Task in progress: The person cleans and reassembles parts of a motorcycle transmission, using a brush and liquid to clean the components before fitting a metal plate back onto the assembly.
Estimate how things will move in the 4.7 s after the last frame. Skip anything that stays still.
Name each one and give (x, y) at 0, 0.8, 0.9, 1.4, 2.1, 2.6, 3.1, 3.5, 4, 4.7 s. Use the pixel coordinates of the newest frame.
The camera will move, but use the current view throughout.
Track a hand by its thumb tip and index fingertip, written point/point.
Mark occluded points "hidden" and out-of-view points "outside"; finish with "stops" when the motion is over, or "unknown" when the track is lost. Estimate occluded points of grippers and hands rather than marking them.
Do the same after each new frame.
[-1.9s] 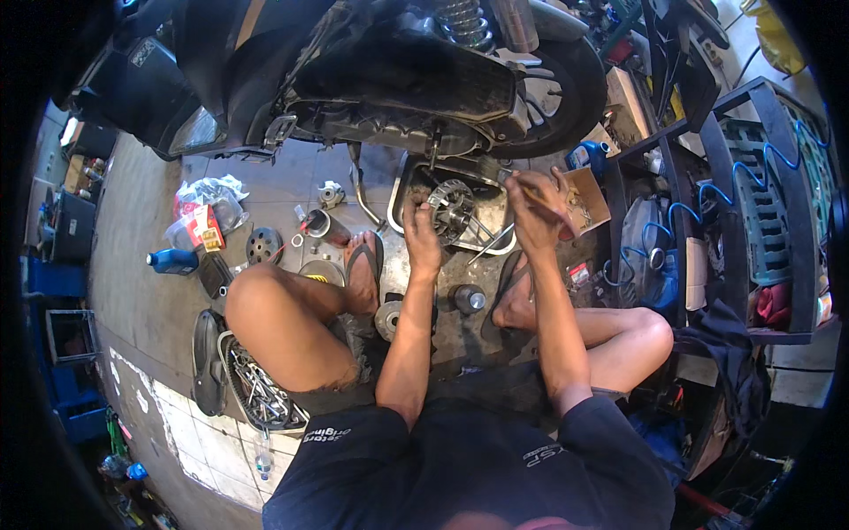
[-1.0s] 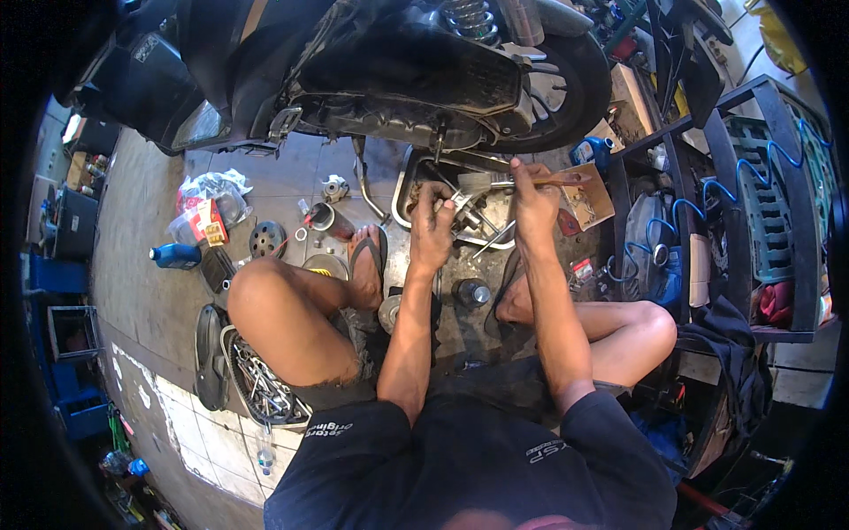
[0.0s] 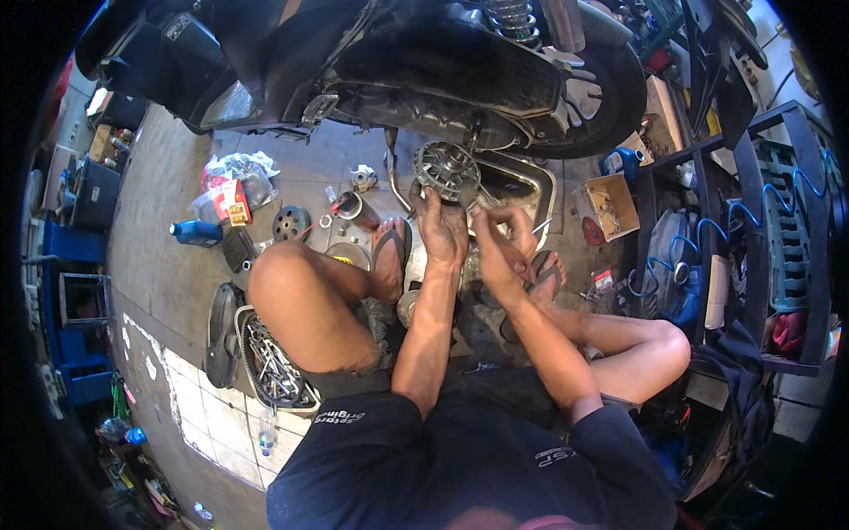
round metal variator pulley: (446, 174) (455, 177) (456, 176) (461, 186) (465, 191) (478, 192) (465, 201) (479, 203) (465, 201) (464, 197)
paintbrush with red-tipped wooden handle: (501, 232) (502, 226) (510, 216) (535, 203) (557, 197) (552, 191) (530, 190) (541, 193) (515, 212) (514, 208)
left hand: (426, 190)/(423, 172) (426, 192)/(429, 171) (428, 193)/(434, 174) (421, 195)/(434, 174) (423, 187)/(445, 173) (455, 184)/(463, 174) (442, 187)/(471, 177) (443, 186)/(478, 172) (423, 190)/(466, 171) (452, 195)/(469, 172)
right hand: (479, 210)/(490, 218) (481, 214)/(492, 215) (490, 203)/(500, 205) (516, 195)/(525, 198) (539, 175)/(546, 181) (553, 174)/(540, 177) (534, 176)/(522, 165) (526, 176)/(532, 184) (497, 204)/(501, 202) (503, 198)/(506, 199)

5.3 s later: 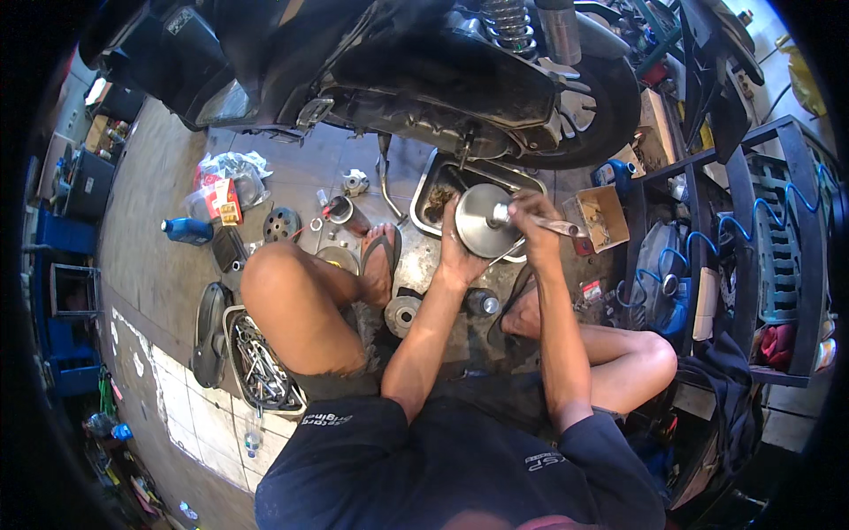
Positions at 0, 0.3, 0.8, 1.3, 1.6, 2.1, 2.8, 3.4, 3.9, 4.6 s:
round metal variator pulley: (488, 221) (483, 218) (455, 207) (445, 205) (449, 202) (485, 224) (453, 212) (469, 213) (458, 204) (450, 190)
paintbrush with red-tipped wooden handle: (528, 220) (516, 219) (529, 212) (541, 213) (513, 232) (546, 201) (491, 259) (533, 232) (534, 238) (489, 233)
left hand: (449, 193)/(493, 188) (446, 193)/(487, 188) (455, 208)/(469, 188) (478, 213)/(459, 183) (406, 197)/(452, 176) (471, 193)/(494, 194) (432, 191)/(438, 186) (450, 195)/(462, 184) (429, 189)/(449, 182) (416, 188)/(432, 177)
right hand: (508, 205)/(512, 206) (500, 210)/(504, 208) (513, 205)/(517, 206) (525, 203)/(530, 205) (498, 218)/(508, 217) (543, 185)/(541, 188) (478, 243)/(488, 242) (504, 219)/(515, 217) (495, 211)/(507, 210) (479, 222)/(487, 214)

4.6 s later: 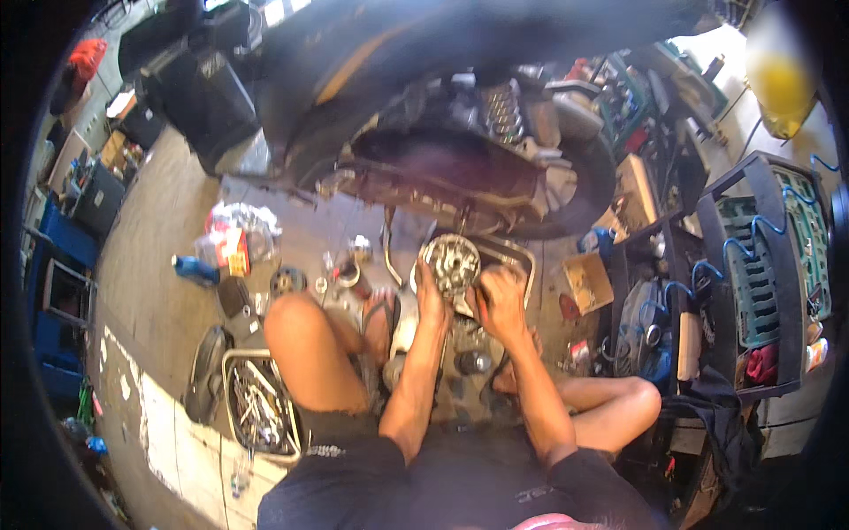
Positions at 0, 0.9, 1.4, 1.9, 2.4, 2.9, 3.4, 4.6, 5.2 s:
round metal variator pulley: (450, 264) (477, 281) (448, 272) (453, 280) (445, 282) (453, 285) (464, 283) (483, 291) (476, 288)
paintbrush with red-tipped wooden handle: (483, 297) (490, 298) (526, 305) (504, 315) (489, 316) stops
metal air blow gun on blue coiled hose: hidden hidden (580, 359) (580, 359) (580, 359) (571, 346) (562, 334) (449, 348) (446, 350)
left hand: (420, 261)/(434, 251) (456, 268)/(479, 263) (423, 263)/(441, 257) (433, 267)/(448, 264) (424, 270)/(442, 265) (433, 272)/(446, 266) (444, 269)/(456, 265) (461, 277)/(478, 275) (456, 277)/(472, 273)
right hand: (474, 291)/(482, 284) (479, 284)/(490, 286) (527, 298)/(526, 300) (496, 335)/(502, 313) (601, 332)/(589, 320) (567, 367)/(567, 347) (585, 356)/(575, 330) (507, 369)/(506, 362) (500, 368)/(501, 360)

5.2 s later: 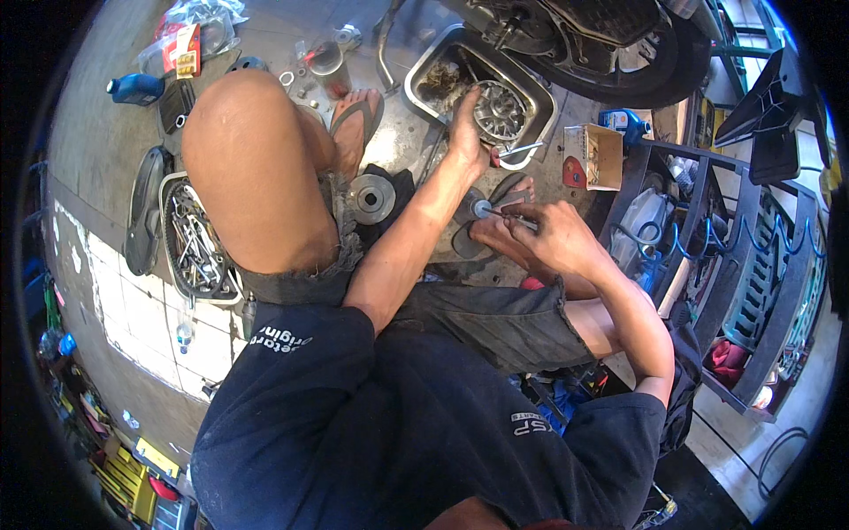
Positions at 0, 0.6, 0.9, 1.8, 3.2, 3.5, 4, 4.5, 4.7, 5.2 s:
round metal variator pulley: (496, 111) (495, 112) (495, 111) (496, 110) (458, 95) (491, 107) (493, 110) (493, 118) (491, 119) (483, 116)
clear plastic bottle of green liquid: (474, 205) (474, 205) (474, 205) (474, 205) (494, 186) (580, 162) (588, 149) (584, 132) (587, 129) (585, 124)
left hand: (476, 89)/(495, 92) (473, 87)/(498, 93) (473, 86)/(498, 92) (475, 85)/(493, 86) (444, 78)/(446, 70) (484, 87)/(466, 87) (485, 100)/(472, 92) (508, 130)/(488, 104) (503, 143)/(488, 111) (478, 141)/(486, 112)
right hand: (512, 227)/(511, 215) (509, 224)/(510, 216) (509, 226)/(510, 219) (529, 246)/(537, 210) (490, 196)/(492, 140) (568, 189)/(532, 129) (569, 164)/(543, 114) (562, 133)/(555, 114) (563, 126)/(559, 113) (564, 119)/(565, 114)

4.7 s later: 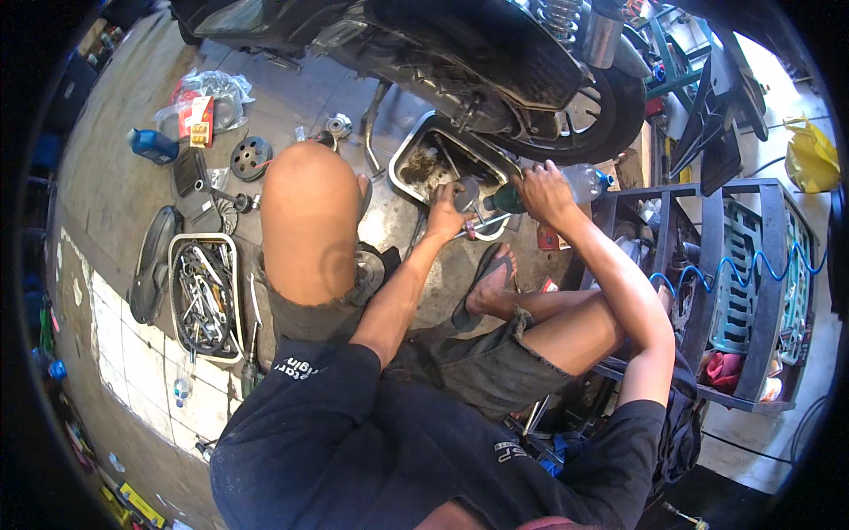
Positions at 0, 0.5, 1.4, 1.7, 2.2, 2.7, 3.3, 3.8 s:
clear plastic bottle of green liquid: (544, 189) (541, 185) (547, 169) (545, 170) (547, 167) (545, 163) (538, 166) (539, 168)
left hand: (475, 215)/(459, 187) (454, 216)/(458, 189) (456, 210)/(465, 193) (457, 205)/(467, 188) (459, 217)/(476, 200) (457, 208)/(473, 198) (471, 192)/(448, 178) (456, 169)/(455, 172)
right hand: (524, 191)/(520, 181) (523, 185)/(525, 180) (524, 173)/(527, 172) (525, 168)/(530, 161) (520, 167)/(525, 161) (516, 162)/(520, 154) (517, 169)/(519, 161) (517, 174)/(520, 167)

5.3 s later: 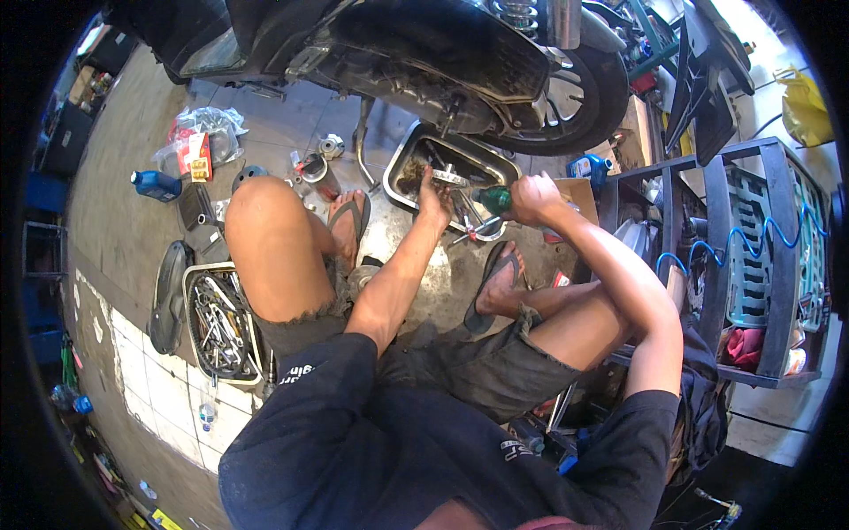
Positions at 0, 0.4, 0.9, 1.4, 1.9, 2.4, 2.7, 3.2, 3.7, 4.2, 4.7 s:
round metal variator pulley: (448, 179) (460, 186) (463, 192) (468, 195) (461, 191) (464, 194) (462, 193) (462, 194) (468, 198) (469, 200) (459, 198)
clear plastic bottle of green liquid: (531, 200) (541, 196) (538, 182) (543, 177) (546, 171) (545, 177) (539, 179) (542, 179) (547, 171) (538, 169) (522, 168)
left hand: (434, 165)/(448, 172) (445, 168)/(455, 171) (468, 196)/(456, 192) (469, 209)/(459, 197) (446, 193)/(448, 186) (447, 191)/(446, 184) (451, 193)/(447, 188) (453, 193)/(448, 189) (451, 188)/(453, 186) (447, 187)/(451, 187) (442, 186)/(449, 185)
right hand: (506, 218)/(526, 202) (521, 188)/(529, 191) (511, 176)/(514, 170) (524, 173)/(527, 171) (525, 166)/(534, 168) (518, 177)/(527, 173) (512, 183)/(520, 179) (516, 184)/(524, 182) (518, 172)/(524, 165) (513, 174)/(513, 165) (497, 183)/(497, 169)

